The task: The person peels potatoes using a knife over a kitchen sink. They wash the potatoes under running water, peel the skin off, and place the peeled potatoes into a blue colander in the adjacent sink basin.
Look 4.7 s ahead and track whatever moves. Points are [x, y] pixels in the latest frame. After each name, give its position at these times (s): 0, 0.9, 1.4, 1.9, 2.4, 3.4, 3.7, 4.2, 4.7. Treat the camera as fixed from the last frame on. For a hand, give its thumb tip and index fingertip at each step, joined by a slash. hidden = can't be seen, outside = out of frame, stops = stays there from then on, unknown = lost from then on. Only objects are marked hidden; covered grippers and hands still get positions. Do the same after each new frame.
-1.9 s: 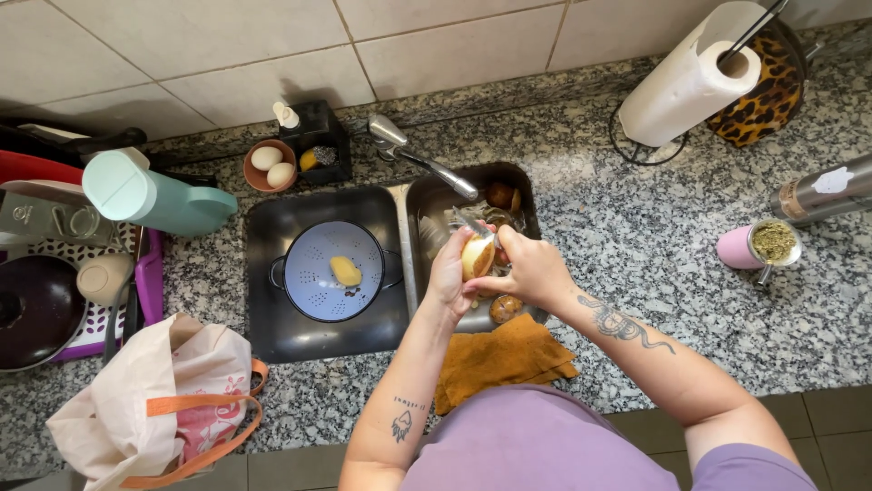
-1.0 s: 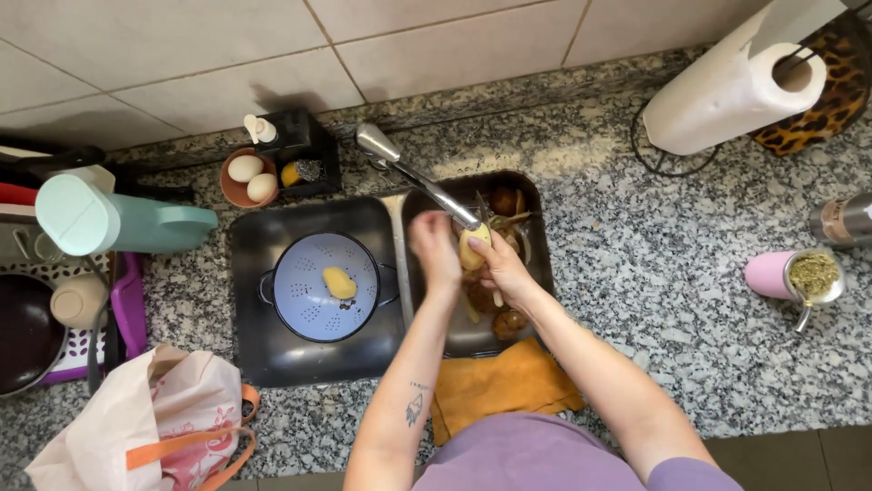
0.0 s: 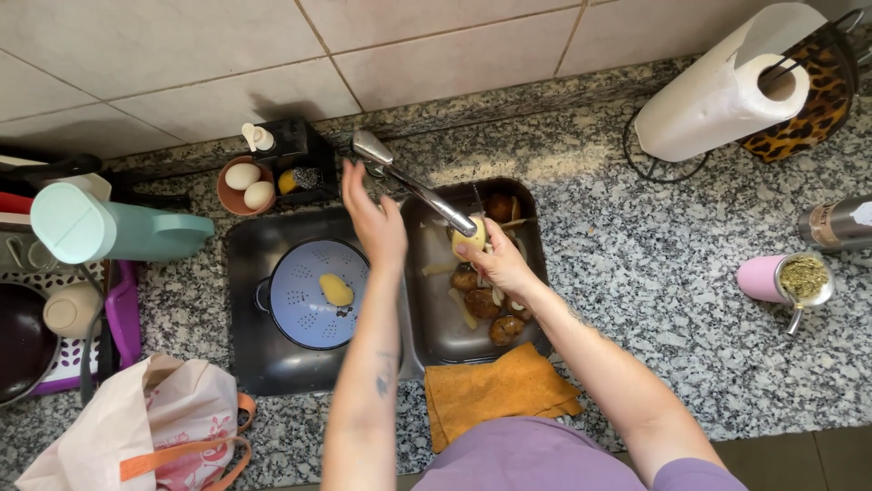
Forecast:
small kitchen knife: [481, 211] [473, 240] [497, 234] [470, 247] [488, 241] [527, 242] [499, 278] [494, 300] [492, 299]
small potato: [469, 237] [471, 259] [471, 247] [438, 261] [346, 300] stops
large potato: hidden hidden hidden hidden [488, 265] [477, 253] [483, 304] [481, 324] [484, 318]
left hand: [383, 201]/[360, 164] [461, 239]/[475, 244] [460, 221]/[473, 218] [455, 267]/[430, 239] [384, 266]/[374, 253] [465, 238]/[470, 232] [476, 269]/[490, 272] [481, 295]/[503, 291] [477, 286]/[504, 284]
right hand: [455, 249]/[466, 219] [465, 266]/[494, 257] [506, 236]/[502, 270] [475, 264]/[479, 245] [489, 254]/[485, 238] [536, 261]/[527, 265] [484, 337]/[513, 304] [481, 352]/[522, 322] [489, 346]/[527, 321]

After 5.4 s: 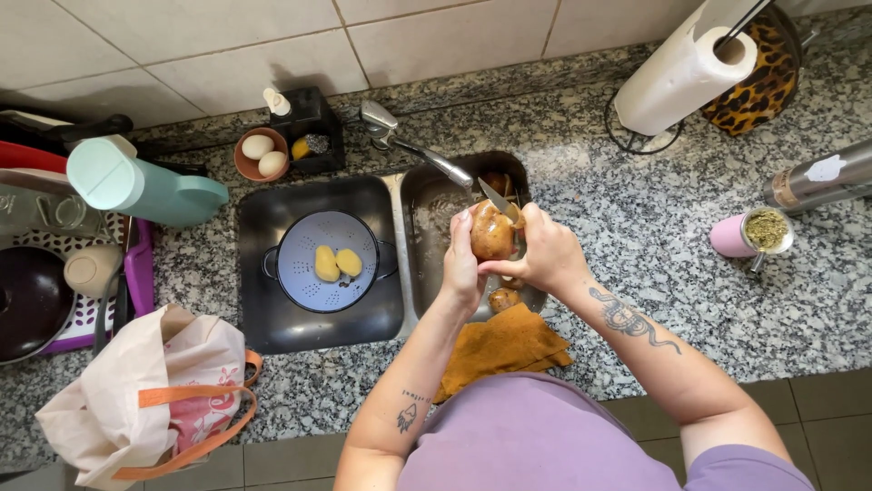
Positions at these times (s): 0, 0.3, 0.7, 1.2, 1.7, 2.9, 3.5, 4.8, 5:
small kitchen knife: [501, 203] [491, 220] [496, 211] [483, 221] [496, 192] [503, 198] [495, 207] [486, 210] [475, 209]
large potato: [492, 233] [491, 230] [487, 227] [486, 221] [483, 214] [496, 234] [487, 218] [477, 234] [474, 227]
left hand: [466, 214]/[483, 204] [460, 215]/[477, 210] [458, 209]/[473, 205] [455, 212]/[470, 210] [487, 229]/[453, 184] [489, 268]/[483, 196] [495, 249]/[464, 198] [451, 218]/[470, 198] [442, 217]/[458, 198]
right hand: [479, 273]/[524, 228] [477, 263]/[516, 235] [480, 261]/[520, 228] [487, 254]/[516, 239] [509, 232]/[529, 225] [490, 292]/[525, 229] [500, 255]/[523, 229] [470, 269]/[508, 240] [471, 259]/[504, 240]

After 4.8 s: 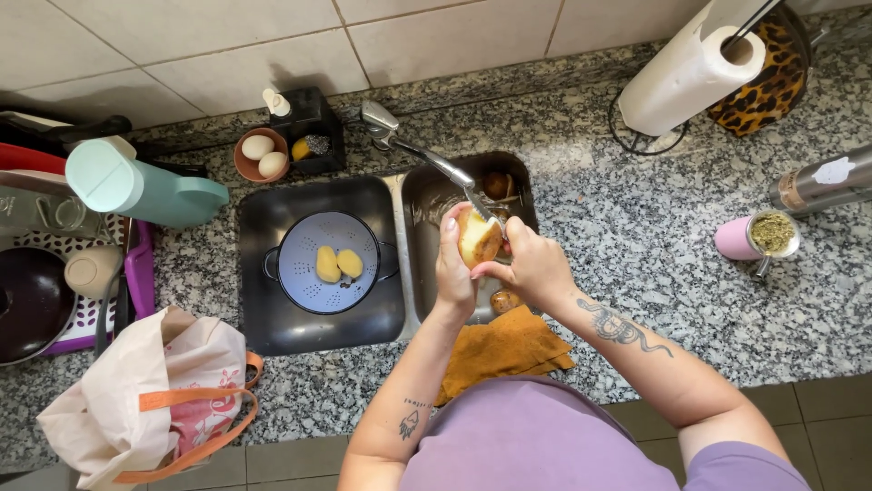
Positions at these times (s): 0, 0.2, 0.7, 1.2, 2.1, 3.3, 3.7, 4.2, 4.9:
small kitchen knife: [486, 214] [476, 213] [452, 239] [521, 219] [490, 202] [484, 204] [488, 205] [486, 206] [476, 225]
large potato: [478, 239] [475, 232] [462, 224] [476, 204] [479, 229] [480, 217] [486, 225] [487, 234] [479, 231]
left hand: [451, 223]/[470, 203] [443, 222]/[458, 202] [430, 223]/[445, 200] [463, 186]/[476, 191] [472, 202]/[488, 212] [464, 203]/[482, 209] [471, 209]/[486, 215] [477, 214]/[489, 218] [459, 223]/[469, 225]
right hand: [471, 275]/[509, 244] [472, 264]/[506, 244] [468, 258]/[490, 260] [503, 239]/[518, 254] [471, 254]/[506, 222] [478, 243]/[509, 228] [488, 230]/[512, 221] [481, 251]/[510, 234] [476, 259]/[505, 236]

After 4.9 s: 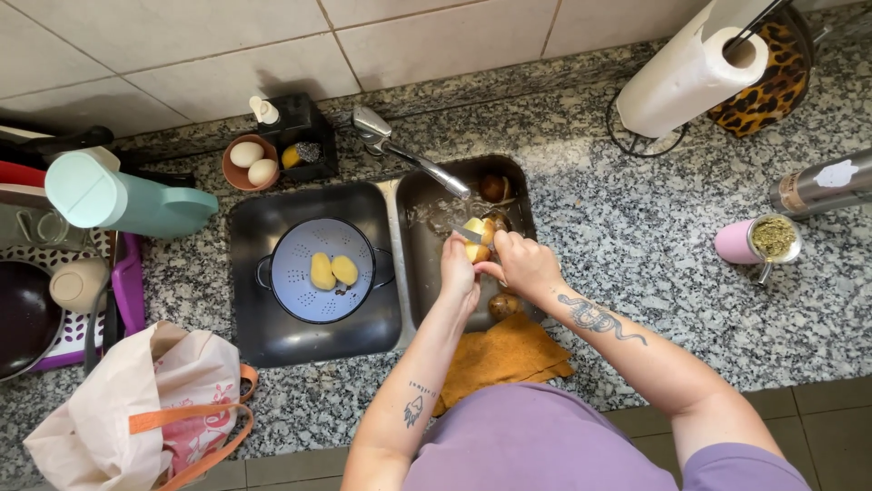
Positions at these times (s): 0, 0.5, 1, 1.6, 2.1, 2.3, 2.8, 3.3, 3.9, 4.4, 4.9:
small kitchen knife: [473, 236] [474, 227] [487, 204] [465, 225] [478, 221] [479, 221] [478, 224] [473, 220] [466, 221] [496, 220] [512, 216]
large potato: [476, 240] [473, 228] [482, 230] [474, 219] [470, 244] [474, 246] [475, 246] [473, 242] [471, 226] [470, 219] [400, 176]
left hand: [455, 232]/[466, 234] [454, 220]/[459, 217] [473, 216]/[479, 219] [456, 220]/[464, 224] [452, 213]/[488, 213] [473, 212]/[491, 226] [476, 223]/[491, 224] [464, 222]/[478, 231] [452, 218]/[472, 219] [461, 196]/[475, 197] [409, 185]/[381, 124]
right hand: [474, 271]/[503, 248] [478, 239]/[496, 251] [467, 248]/[506, 235] [472, 237]/[492, 238] [463, 274]/[496, 244] [463, 276]/[499, 244] [463, 274]/[498, 251] [464, 267]/[496, 236] [471, 245]/[496, 234] [506, 214]/[504, 248] [518, 222]/[516, 255]

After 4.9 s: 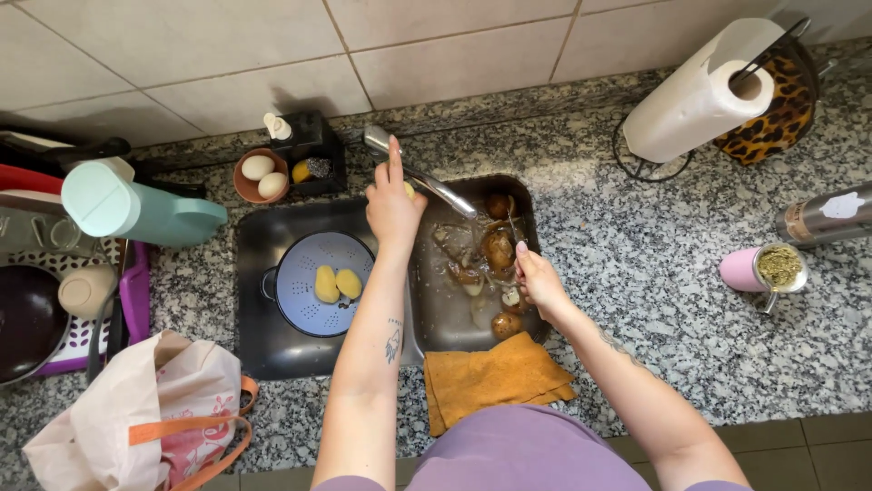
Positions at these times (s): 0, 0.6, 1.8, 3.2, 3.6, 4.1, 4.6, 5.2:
small kitchen knife: [516, 235] [489, 257] [481, 245] [481, 252] [474, 256] [470, 251] [460, 272] [478, 247]
large potato: [407, 191] [467, 280] [481, 275] [480, 279] [479, 275] [472, 268] [471, 257] [473, 278]
left hand: [416, 200]/[391, 140] [455, 249]/[475, 251] [460, 248]/[471, 252] [472, 244]/[485, 244] [470, 244]/[481, 251] [464, 243]/[474, 244] [456, 242]/[467, 242] [470, 247]/[479, 253]
right hand: [522, 241]/[519, 274] [467, 308]/[507, 277] [473, 303]/[507, 284] [471, 308]/[512, 280] [473, 305]/[511, 282] [473, 297]/[508, 273] [474, 289]/[499, 277] [475, 300]/[508, 275]

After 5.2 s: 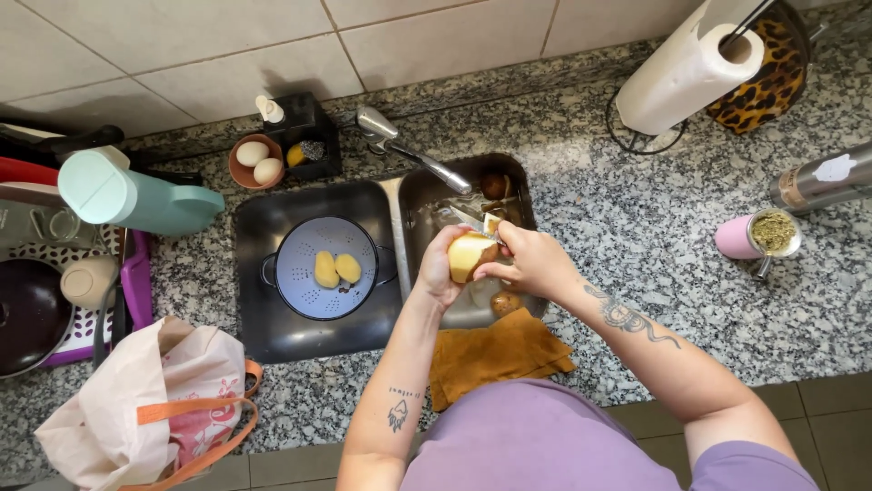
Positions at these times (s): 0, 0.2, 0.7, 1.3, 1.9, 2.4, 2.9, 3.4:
small kitchen knife: [474, 222] [470, 228] [461, 235] [456, 249] [477, 215] [458, 230] [475, 240] [508, 246]
large potato: [470, 255] [471, 254] [466, 250] [459, 237] [468, 251] [460, 248] [449, 243] hidden
left hand: [466, 224]/[475, 230] [466, 223]/[478, 222] [458, 225]/[471, 222] [442, 227]/[451, 222] [465, 226]/[469, 221] [450, 221]/[462, 224] [434, 228]/[443, 227] [456, 290]/[466, 272]
right hand: [474, 275]/[505, 249] [473, 270]/[503, 249] [475, 261]/[501, 248] [465, 264]/[487, 256] [460, 287]/[494, 241] [458, 276]/[493, 255] [483, 243]/[474, 250] [509, 258]/[520, 279]

